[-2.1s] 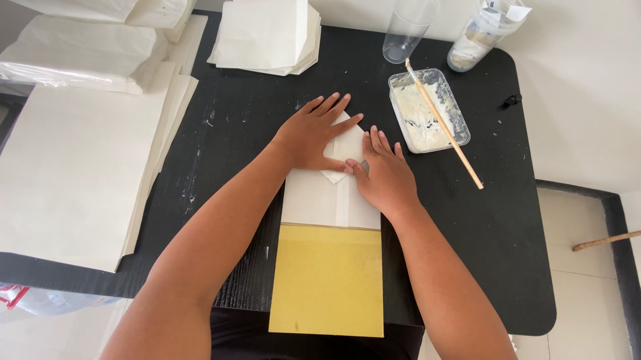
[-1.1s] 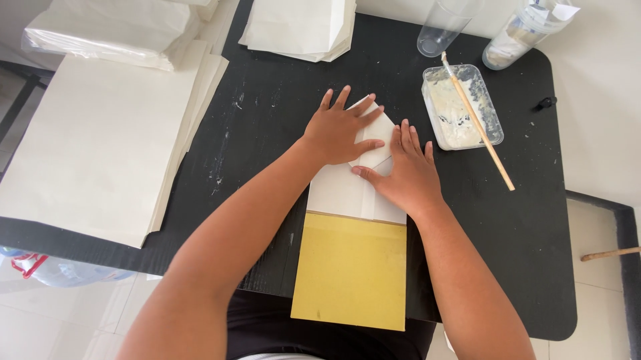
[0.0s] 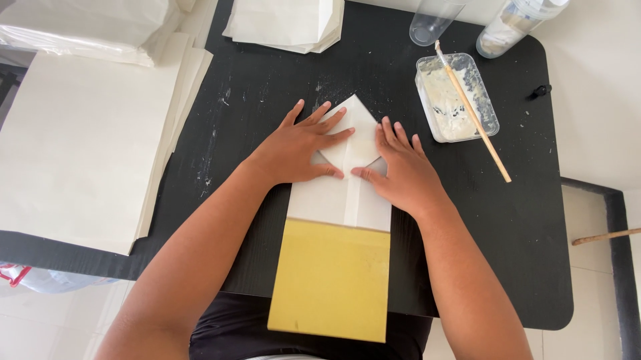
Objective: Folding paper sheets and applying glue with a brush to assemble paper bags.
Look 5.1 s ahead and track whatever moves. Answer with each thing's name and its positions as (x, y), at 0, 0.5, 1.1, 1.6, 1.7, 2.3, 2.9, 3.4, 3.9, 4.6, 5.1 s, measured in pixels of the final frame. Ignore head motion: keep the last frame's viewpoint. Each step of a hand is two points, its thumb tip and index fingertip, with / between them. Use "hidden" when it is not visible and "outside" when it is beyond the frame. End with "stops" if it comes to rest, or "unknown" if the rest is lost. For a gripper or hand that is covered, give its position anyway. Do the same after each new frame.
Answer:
white paper bag with yellow cardboard insert: (339, 220) (352, 201) (352, 201) (349, 217) (350, 217) (350, 217) (339, 213) (359, 200) stops
left hand: (348, 178)/(354, 133) (344, 158)/(353, 147) (339, 151)/(353, 138) (354, 151)/(356, 133) (352, 150)/(355, 133) (349, 148)/(335, 111) (364, 131)/(342, 93) (360, 125)/(345, 76) (362, 122)/(344, 82) (365, 128)/(350, 74) (372, 121)/(350, 101)
right hand: (354, 169)/(377, 131) (378, 156)/(360, 136) (360, 157)/(351, 156) (358, 140)/(354, 142) (357, 137)/(355, 138) (376, 135)/(395, 131) (405, 120)/(396, 121) (380, 133)/(411, 99) (382, 133)/(409, 94) (388, 127)/(413, 94) (373, 128)/(408, 102)

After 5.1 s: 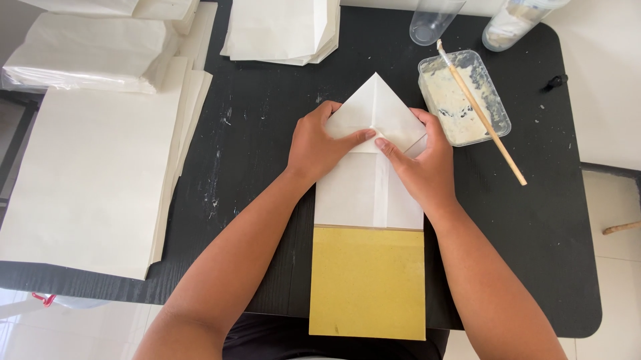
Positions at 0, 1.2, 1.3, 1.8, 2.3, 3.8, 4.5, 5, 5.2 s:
white paper bag with yellow cardboard insert: (369, 216) (372, 235) (369, 241) (372, 254) (383, 242) (379, 242) (379, 242) (372, 253) (385, 241)
left hand: (373, 132)/(350, 111) (374, 126)/(366, 131) (372, 129)/(364, 132) (375, 138)/(376, 134) (356, 131)/(360, 122) (368, 145)/(373, 134) (371, 157)/(371, 117) (361, 138)/(365, 140) (353, 126)/(355, 128)
right hand: (374, 139)/(409, 109) (365, 149)/(399, 109) (360, 153)/(395, 111) (355, 164)/(384, 118) (372, 149)/(408, 107) (374, 146)/(406, 112) (378, 143)/(411, 108) (358, 158)/(390, 114) (380, 144)/(417, 104)

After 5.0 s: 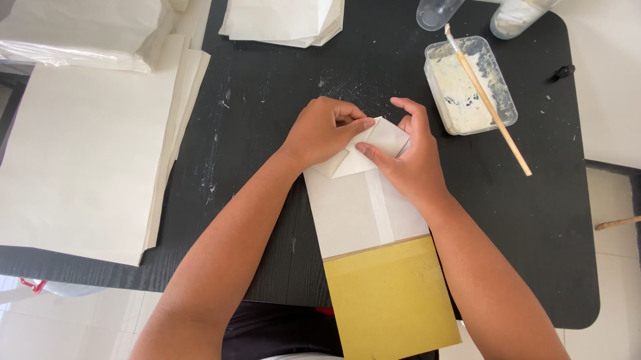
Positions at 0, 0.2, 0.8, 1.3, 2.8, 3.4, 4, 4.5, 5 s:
white paper bag with yellow cardboard insert: (376, 242) (389, 231) (390, 228) (376, 214) (351, 193) (356, 175) stops
long wooden glue brush: (488, 101) (488, 101) (488, 101) (488, 101) (497, 78) (526, 109) (603, 84) (592, 76) (604, 80)
clear plastic tub of glue: (471, 86) (471, 86) (471, 86) (471, 86) (471, 86) (471, 75) (472, 76) (465, 72) (473, 77)
left hand: (368, 125)/(371, 127) (360, 111)/(361, 114) (357, 113)/(355, 113) (373, 145)/(370, 130) (361, 121)/(358, 119) (355, 108)/(354, 107) stops
right hand: (363, 145)/(398, 100) (387, 131)/(426, 90) (392, 127)/(432, 89) (414, 117)/(427, 100) (505, 108)/(486, 94) (501, 98)/(500, 93) (542, 84)/(528, 93) (505, 79)/(509, 82) (520, 78)/(517, 80)

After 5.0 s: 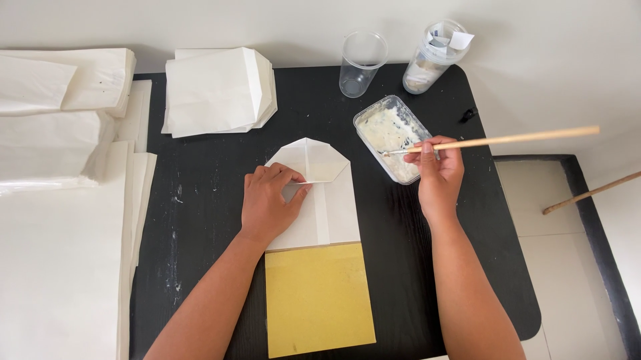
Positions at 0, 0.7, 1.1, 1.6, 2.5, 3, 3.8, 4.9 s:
long wooden glue brush: (489, 141) (506, 128) (490, 129) (473, 153) (481, 130) (471, 139) (472, 121) (481, 147)
clear plastic tub of glue: (395, 139) (386, 133) (385, 134) (384, 137) (384, 137) (384, 138) (373, 147) (378, 150)
right hand: (428, 144)/(427, 143) (435, 141)/(436, 145) (422, 144)/(420, 150) (399, 148)/(402, 152) (415, 142)/(407, 151) (410, 145)/(406, 153) (413, 143)/(409, 148) (407, 148)/(408, 154)

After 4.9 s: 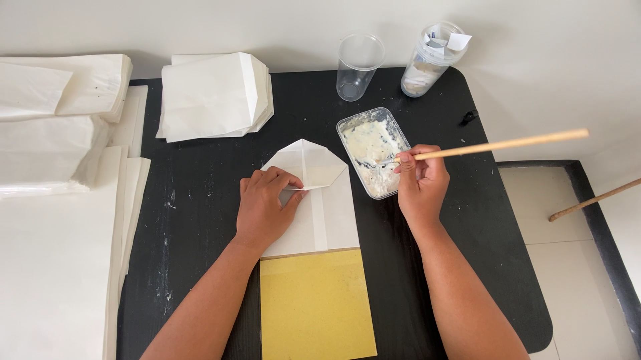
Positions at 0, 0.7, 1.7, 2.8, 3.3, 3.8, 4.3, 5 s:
long wooden glue brush: (483, 147) (460, 168) (427, 176) (399, 182) (395, 186) (395, 195) (400, 188) (391, 203)
left hand: (299, 192)/(300, 188) (301, 194)/(304, 191) (316, 206)/(297, 176) (324, 208)/(284, 162) stops
right hand: (406, 149)/(406, 156) (398, 158)/(399, 160) (356, 180)/(360, 178) (332, 192)/(333, 188) (328, 196)/(329, 192) (326, 198)/(326, 192) stops

